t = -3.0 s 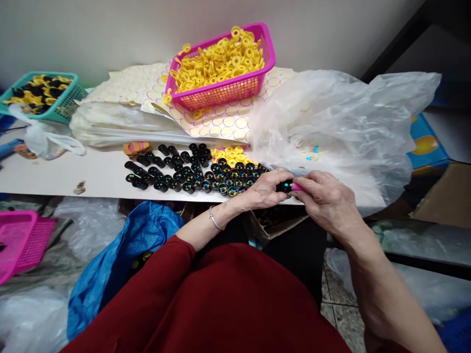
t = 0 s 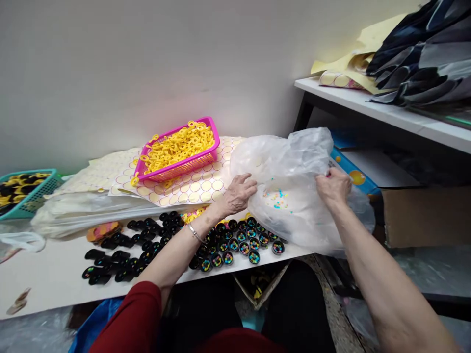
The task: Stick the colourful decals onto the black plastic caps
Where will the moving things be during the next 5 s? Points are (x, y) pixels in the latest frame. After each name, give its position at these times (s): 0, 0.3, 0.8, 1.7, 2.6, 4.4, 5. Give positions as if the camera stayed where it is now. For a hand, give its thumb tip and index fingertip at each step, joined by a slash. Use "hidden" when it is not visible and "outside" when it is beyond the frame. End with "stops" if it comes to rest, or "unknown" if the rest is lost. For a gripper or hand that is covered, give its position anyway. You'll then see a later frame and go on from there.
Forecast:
small pink plastic cap: (328, 174) (314, 160) (296, 198) (288, 203) (292, 209) (293, 255) (278, 269)
large clear plastic bag with colourful bits: (294, 186) (311, 176) (312, 180) stops
left hand: (246, 191)/(253, 192) (252, 205)/(259, 206) (278, 197)/(283, 198) (281, 201)/(288, 201) (276, 207)/(282, 207) (159, 221)/(166, 216) (151, 237)/(156, 228)
right hand: (318, 176)/(318, 177) (308, 160)/(306, 161) (293, 199)/(288, 195) (284, 205)/(284, 204) (290, 209)/(289, 213) (282, 260)/(294, 252) (267, 273)/(280, 263)

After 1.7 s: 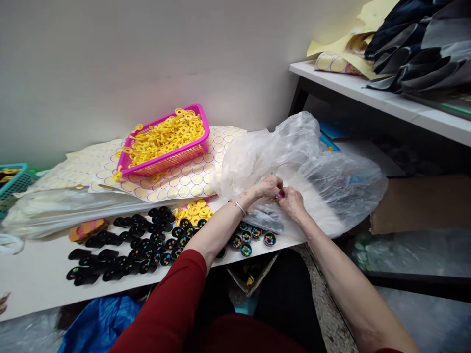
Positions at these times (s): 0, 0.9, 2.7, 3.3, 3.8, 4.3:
small pink plastic cap: (280, 195) (284, 201) (284, 248) (269, 263) (267, 259) (272, 263)
left hand: (274, 193)/(281, 193) (269, 200)/(274, 199) (147, 217)/(155, 211) (140, 234)/(146, 224) (158, 224)/(154, 229) (155, 230)/(151, 231)
right hand: (277, 197)/(276, 196) (282, 201)/(281, 205) (273, 254)/(286, 244) (258, 267)/(272, 256) (260, 266)/(271, 254) (265, 269)/(276, 259)

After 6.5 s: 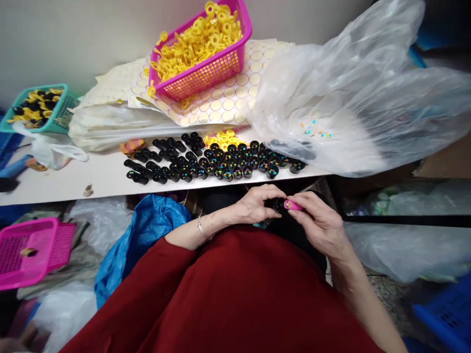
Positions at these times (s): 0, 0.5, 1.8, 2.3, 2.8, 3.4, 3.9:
small pink plastic cap: (293, 206) (286, 204) (324, 151) (322, 134) (333, 126) (346, 118) (373, 109)
black plastic cap: (275, 204) (279, 205) (178, 148) (177, 148) (180, 149) hidden hidden
left hand: (283, 218)/(289, 203) (287, 219)/(292, 207) (185, 152)/(185, 146) (183, 151)/(183, 149) (180, 154)/(182, 153) (312, 147)/(306, 137) (310, 146)/(297, 145)
right hand: (291, 210)/(284, 204) (297, 206)/(282, 205) (315, 154)/(324, 150) (320, 135)/(321, 138) unknown

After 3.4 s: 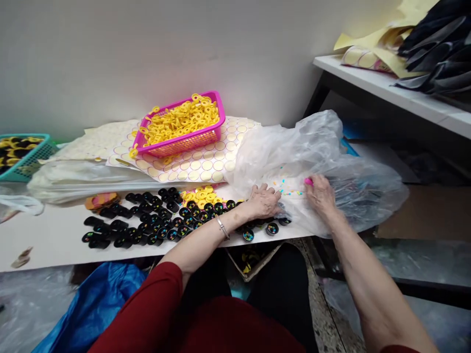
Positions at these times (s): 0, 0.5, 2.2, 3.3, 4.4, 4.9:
small pink plastic cap: (308, 182) (327, 179) (317, 151) (294, 176) (294, 173) (298, 177)
large clear plastic bag with colourful bits: (313, 172) (306, 173) (311, 168) (315, 158) (318, 166) (318, 166)
left hand: (283, 211)/(278, 199) (281, 210)/(271, 206) (267, 155)/(269, 157) (261, 144)/(263, 137) (278, 171)/(286, 171) (280, 172)/(285, 171)
right hand: (307, 184)/(305, 182) (323, 177)/(321, 177) (312, 153)/(310, 150) (292, 176)/(289, 179) (288, 174)/(289, 174) (296, 176)/(296, 178)

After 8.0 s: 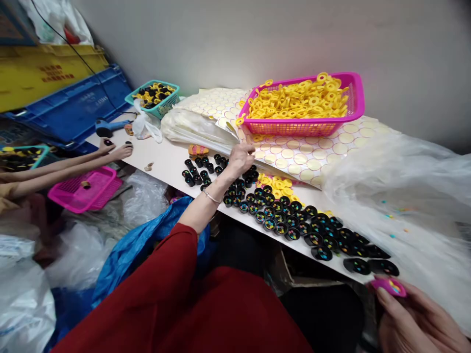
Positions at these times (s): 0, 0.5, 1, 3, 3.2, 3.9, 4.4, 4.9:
small pink plastic cap: (389, 287) (353, 286) (334, 273) hidden (356, 256) outside outside hidden
large clear plastic bag with colourful bits: (405, 211) (405, 211) (405, 211) (405, 211) (405, 211) outside outside outside
left hand: (250, 159)/(255, 158) (240, 176)/(244, 172) (250, 184)/(246, 181) (200, 193)/(198, 187) (199, 192)/(199, 184) (347, 165)/(344, 165) (400, 152)/(401, 155) (418, 181)/(443, 187)
right hand: (369, 283)/(393, 278) (339, 283)/(357, 278) (327, 276)/(342, 268) unknown

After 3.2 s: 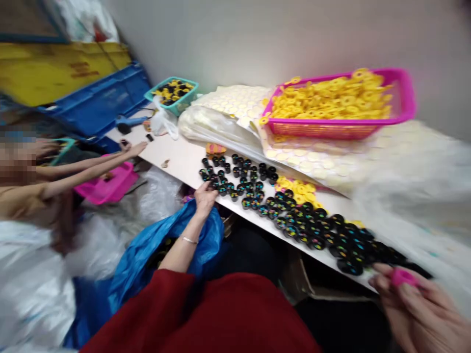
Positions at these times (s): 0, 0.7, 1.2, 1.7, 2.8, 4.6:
small pink plastic cap: (403, 278) outside outside hidden (452, 228) (451, 211)
large clear plastic bag with colourful bits: (419, 216) outside outside outside outside outside
left hand: (216, 191)/(216, 183) (391, 173)/(387, 172) (461, 160)/(461, 164) outside (422, 203)/(423, 209) (432, 208)/(448, 208)
right hand: (396, 277)/(397, 278) outside outside outside (450, 229)/(442, 228) (460, 214)/(439, 210)

